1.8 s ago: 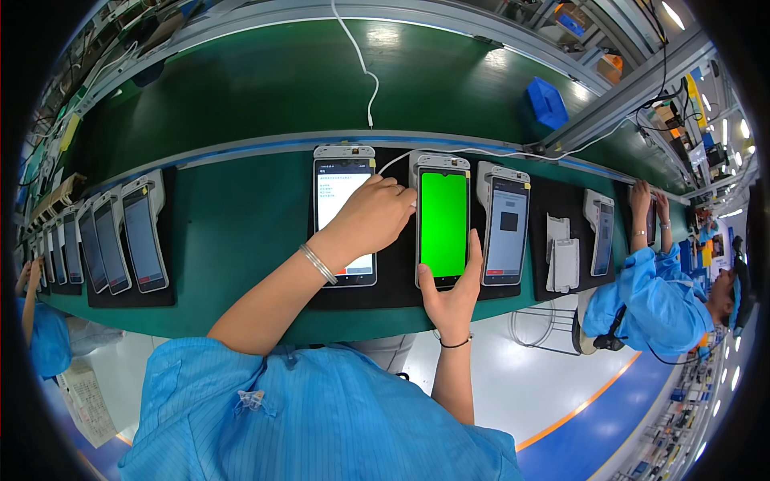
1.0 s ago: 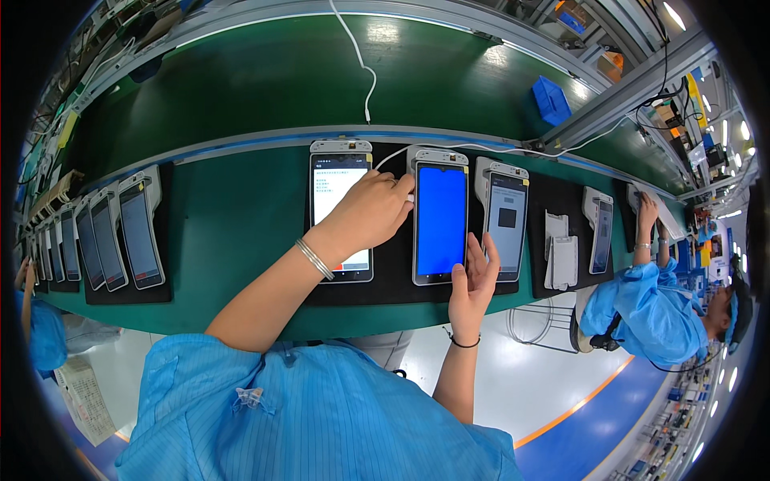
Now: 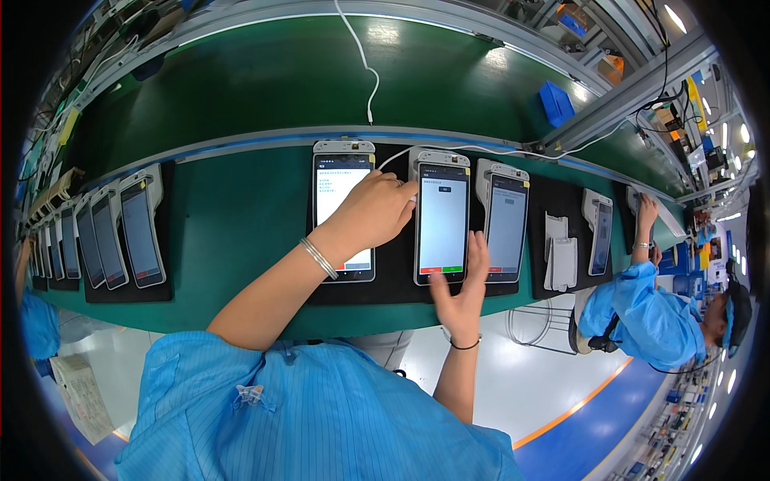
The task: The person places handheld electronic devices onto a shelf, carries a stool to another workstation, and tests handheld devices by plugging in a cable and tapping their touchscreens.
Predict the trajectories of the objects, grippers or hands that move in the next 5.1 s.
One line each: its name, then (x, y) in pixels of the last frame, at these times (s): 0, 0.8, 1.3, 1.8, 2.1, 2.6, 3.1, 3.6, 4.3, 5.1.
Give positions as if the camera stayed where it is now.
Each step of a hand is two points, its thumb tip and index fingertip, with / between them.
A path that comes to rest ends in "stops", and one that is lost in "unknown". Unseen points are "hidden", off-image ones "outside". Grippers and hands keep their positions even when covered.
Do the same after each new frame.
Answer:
white handheld terminal: (343, 204) (343, 204) (372, 208) (371, 209) stops
white cable with yellow-taped plug: (493, 150) (496, 115) (463, 121) (462, 120) (461, 131) (457, 135) (445, 139) stops
left hand: (413, 204)/(408, 199) (396, 91)/(401, 88) (348, 166)/(346, 161) (339, 182)/(332, 181) (334, 190)/(327, 190) (332, 193)/(335, 183) (336, 198)/(334, 188) (337, 197)/(335, 189) (334, 198)/(334, 188) (328, 241)/(338, 179)
right hand: (441, 271)/(478, 236) (353, 238)/(392, 194) (381, 221)/(403, 187) (379, 222)/(402, 188) (372, 224)/(399, 185) (379, 247)/(409, 207) (385, 267)/(406, 218) (386, 272)/(404, 221) (384, 270)/(405, 223) (432, 226)/(454, 195)

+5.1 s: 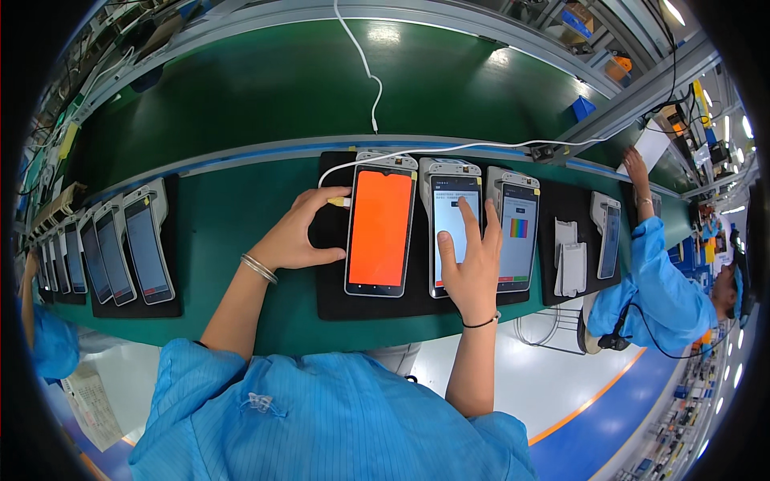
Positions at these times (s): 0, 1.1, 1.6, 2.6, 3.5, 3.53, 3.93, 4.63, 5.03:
white cable with yellow-taped plug: (455, 148) (447, 146) (434, 146) (425, 153) (429, 150) (430, 150) (435, 152) (437, 149) (430, 141)
left hand: (338, 253)/(346, 190) (348, 213)/(346, 202) (353, 220)/(351, 208) (354, 225)/(353, 210) (353, 220)/(352, 204) (353, 219)/(352, 204) (355, 221)/(352, 204) (353, 216)/(353, 203) (338, 201)/(335, 194)
right hand: (442, 235)/(464, 204) (380, 265)/(417, 220) (384, 275)/(420, 232) (391, 279)/(428, 232) (407, 289)/(427, 237) (407, 289)/(427, 236) (408, 286)/(427, 236) stops

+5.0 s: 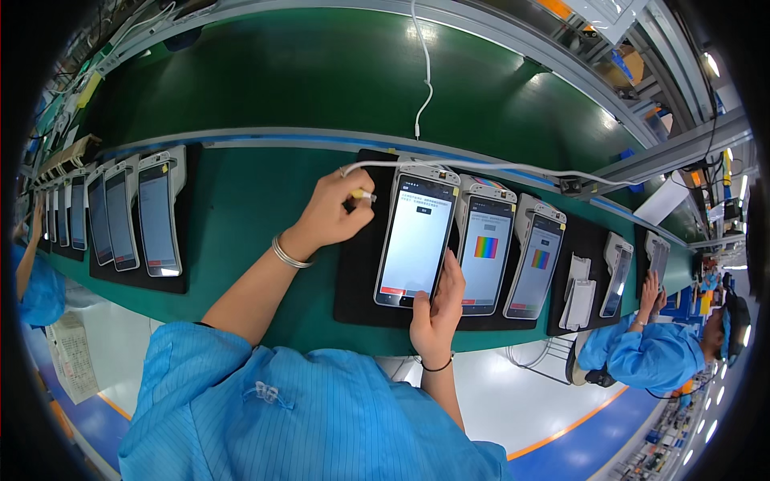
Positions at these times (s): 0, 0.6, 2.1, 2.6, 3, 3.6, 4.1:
white handheld terminal: (484, 248) (484, 248) (498, 251) (519, 284) (500, 250) (483, 251) (483, 251)
white handheld terminal: (537, 257) (537, 257) (547, 267) (578, 303) (549, 269) (529, 261) (529, 259)
white cable with yellow-taped plug: (484, 165) (537, 177) stops
left hand: (370, 202)/(368, 194) (359, 179)/(367, 155) (502, 214)/(517, 162) (495, 297)/(563, 226) (509, 216)/(526, 154) (425, 149)/(411, 121) (408, 159)/(397, 142)
right hand: (425, 294)/(450, 253) (411, 249)/(435, 212) (557, 249)/(562, 230) (558, 323)/(585, 275) (559, 244)/(561, 224) (526, 295)/(540, 262) (521, 307)/(544, 268)

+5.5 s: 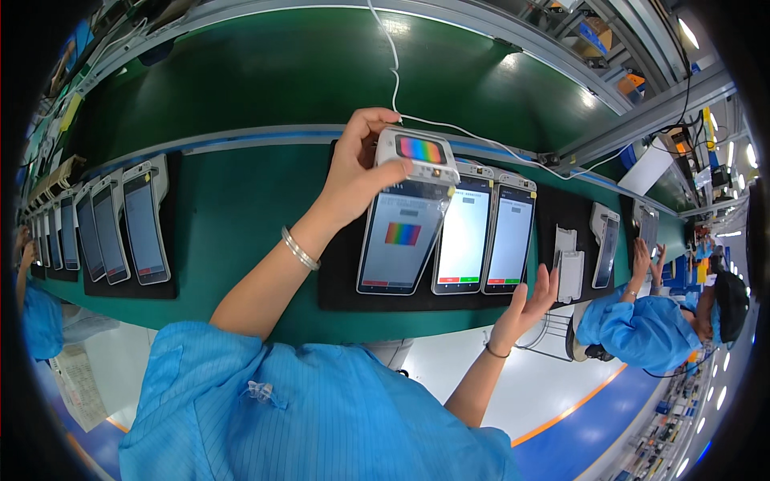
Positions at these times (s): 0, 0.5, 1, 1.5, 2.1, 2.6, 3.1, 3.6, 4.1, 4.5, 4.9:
white handheld terminal: (405, 216) (419, 230) (387, 218) stops
left hand: (410, 166)/(397, 117) (404, 238)/(434, 161) (380, 144)/(376, 131) (384, 144)/(378, 134) (389, 136)/(392, 132) (368, 187)/(353, 143) (366, 197)/(352, 150) (321, 161)/(322, 138) (324, 183)/(320, 171) stops
right hand: (517, 282)/(549, 266) (404, 310)/(448, 266) (403, 273)/(424, 236) (406, 275)/(422, 239) (406, 284)/(425, 249) (499, 300)/(513, 282) (505, 298)/(521, 283) (500, 300)/(518, 285) (484, 304)/(498, 288) (467, 300)/(468, 281) (468, 299)/(468, 280)

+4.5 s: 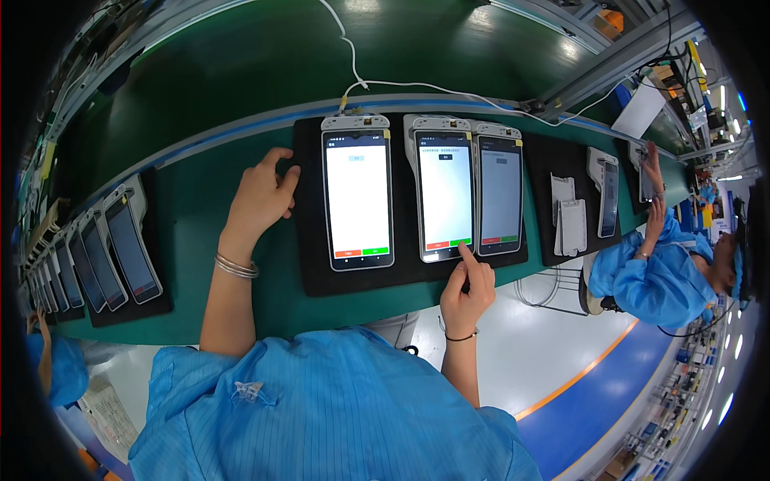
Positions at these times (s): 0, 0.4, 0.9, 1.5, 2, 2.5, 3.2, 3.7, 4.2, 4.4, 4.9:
left hand: (297, 170)/(292, 159) (297, 170)/(292, 158) (297, 169)/(291, 157) (289, 161)/(289, 159) (283, 153)/(289, 158) (284, 153)/(289, 159) (282, 147)/(284, 144) (279, 144)/(285, 145) (313, 181)/(321, 173) (349, 258)/(367, 257) (328, 258)/(356, 252)
right hand: (464, 266)/(462, 246) (465, 265)/(462, 245) (465, 265)/(462, 245) (598, 236)/(619, 242) (593, 212)/(620, 214) (593, 210)/(626, 210) (595, 210)/(610, 212) (605, 224)/(607, 213) stops

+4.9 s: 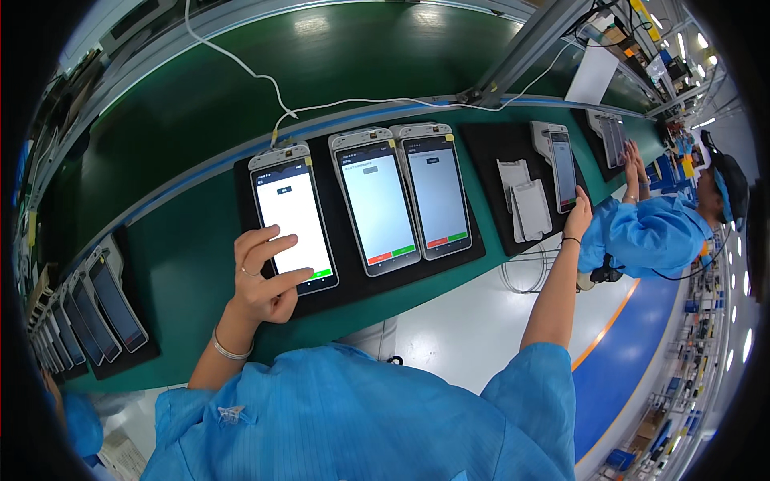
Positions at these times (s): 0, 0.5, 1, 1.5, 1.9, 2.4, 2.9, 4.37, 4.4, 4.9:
left hand: (284, 286)/(307, 277) (266, 268)/(285, 254) (263, 259)/(279, 248) (258, 253)/(273, 241) (257, 252)/(273, 240) (257, 251)/(273, 241) (257, 248)/(272, 240) (293, 281)/(316, 273) stops

